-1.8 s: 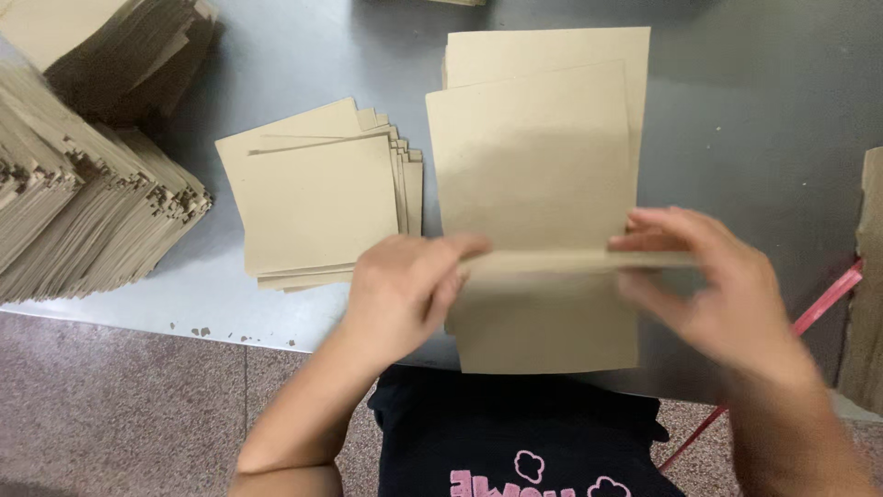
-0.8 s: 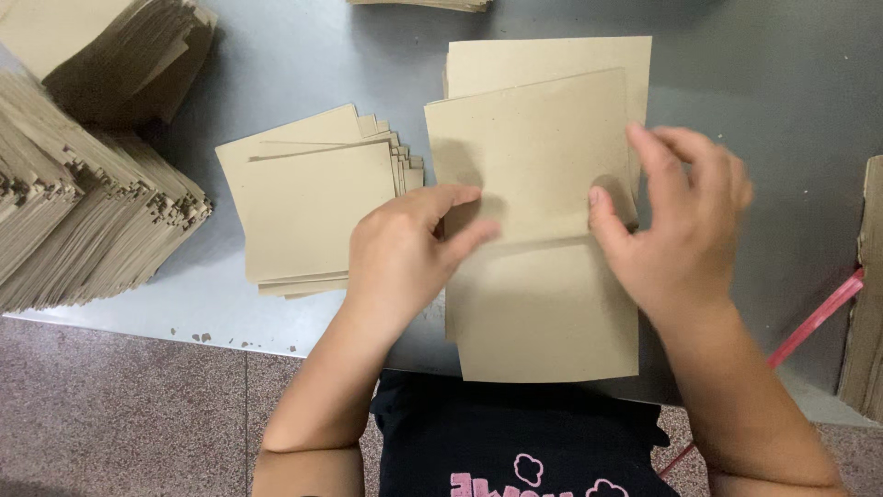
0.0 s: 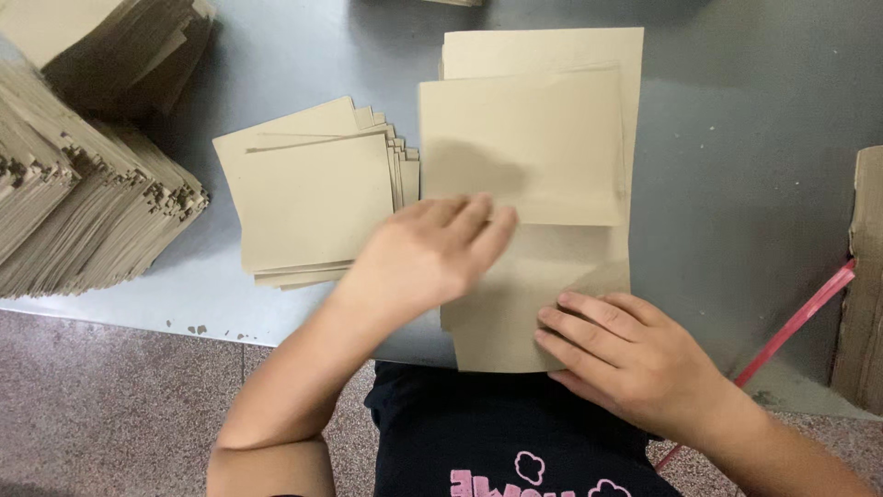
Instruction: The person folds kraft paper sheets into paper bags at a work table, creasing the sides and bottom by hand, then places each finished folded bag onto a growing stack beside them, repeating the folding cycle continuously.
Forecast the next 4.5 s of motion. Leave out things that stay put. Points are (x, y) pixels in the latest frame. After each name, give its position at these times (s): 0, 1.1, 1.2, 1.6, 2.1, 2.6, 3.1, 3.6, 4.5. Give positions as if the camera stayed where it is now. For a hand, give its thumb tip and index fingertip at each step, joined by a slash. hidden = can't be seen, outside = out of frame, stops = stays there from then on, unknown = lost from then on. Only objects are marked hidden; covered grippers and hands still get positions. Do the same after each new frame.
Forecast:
kraft paper sheet: (521, 152) (316, 194) stops
kraft paper sheet: (538, 276) (542, 176) (543, 175) (543, 177) (544, 175) (543, 171) (539, 225) (539, 164) (543, 155)
left hand: (469, 248)/(499, 203) (499, 319)/(491, 300) (504, 309)/(489, 293) (493, 341)/(494, 296) (485, 329)/(486, 307) (484, 330)/(485, 311) (471, 279)/(497, 255) (482, 187)/(465, 145) (500, 243)/(518, 184)
right hand: (560, 371)/(545, 335) (555, 346)/(554, 319) (551, 348)/(552, 312) (555, 349)/(549, 309) (560, 344)/(549, 303) (565, 322)/(557, 305) (622, 368)/(604, 289) (610, 210)/(669, 141) (620, 301)/(643, 256)

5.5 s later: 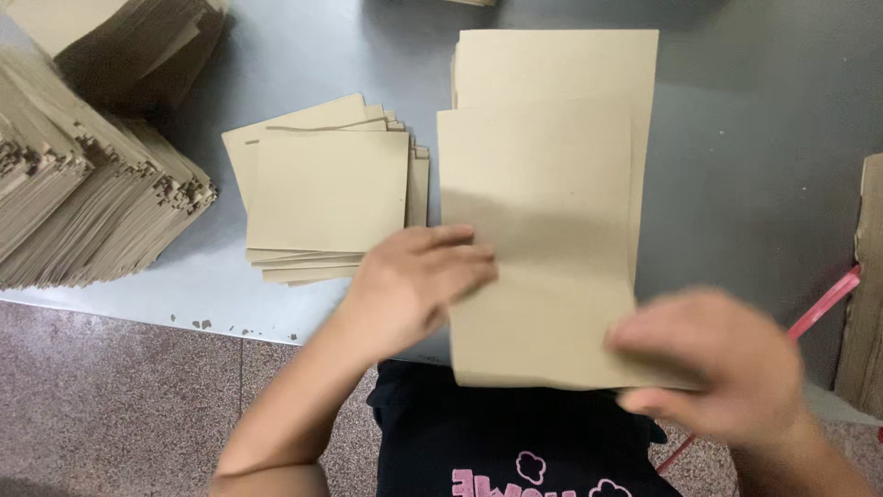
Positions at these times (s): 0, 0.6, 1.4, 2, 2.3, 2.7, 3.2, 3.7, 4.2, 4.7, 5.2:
kraft paper sheet: (541, 248) (530, 183) (536, 176) (366, 176) (335, 195) (335, 195) (335, 195) (335, 195) (335, 195) (335, 195) hidden
kraft paper sheet: (555, 69) (555, 69) (555, 69) (555, 69) (547, 181) (549, 183) (545, 231) (538, 190) (531, 175) (531, 171) (352, 180)
left hand: (454, 283)/(490, 261) (468, 237)/(465, 191) (479, 247)/(453, 180) (328, 237)/(309, 206) (334, 260)/(289, 210) (498, 346)/(518, 303) (455, 320)/(495, 276) (462, 240)/(440, 146) (471, 221)/(466, 179) (482, 250)/(455, 178) (313, 255)/(297, 220)
right hand: (602, 370)/(604, 340) (586, 235)/(638, 159) (495, 324)/(500, 254) (541, 355)/(543, 325) (544, 346)/(545, 325) (550, 346)/(546, 323) (583, 375)/(583, 363) (604, 237)/(649, 153) (590, 223)/(652, 144) (551, 291)/(549, 253) (543, 352)/(543, 322)

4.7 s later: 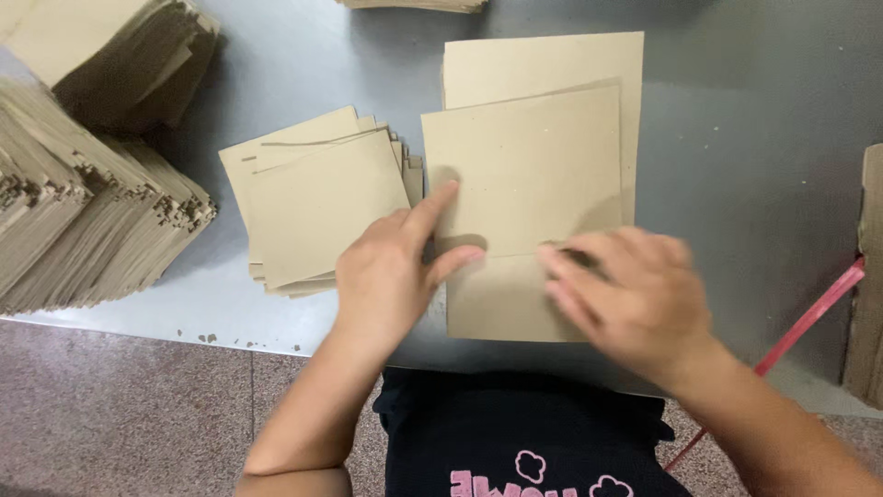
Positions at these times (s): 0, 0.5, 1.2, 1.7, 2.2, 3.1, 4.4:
kraft paper sheet: (524, 175) (349, 191) (334, 195) (334, 195) (334, 195) (334, 195) hidden
kraft paper sheet: (508, 298) (508, 298) (543, 179) (544, 206) (542, 171) (547, 174) (343, 219)
kraft paper sheet: hidden hidden hidden (538, 302) (538, 302) (538, 302) (543, 190)
left hand: (480, 255)/(450, 185) (314, 266)/(297, 232) (501, 339)/(492, 312) (456, 280)/(482, 239) (476, 205)/(471, 182) (520, 263)/(531, 211) (475, 239)/(464, 222)
right hand: (551, 293)/(547, 256) (545, 355)/(544, 326) (554, 343)/(549, 323) (641, 315)/(628, 233) (591, 211)/(647, 141) (585, 326)/(591, 298) (619, 301)/(632, 219)

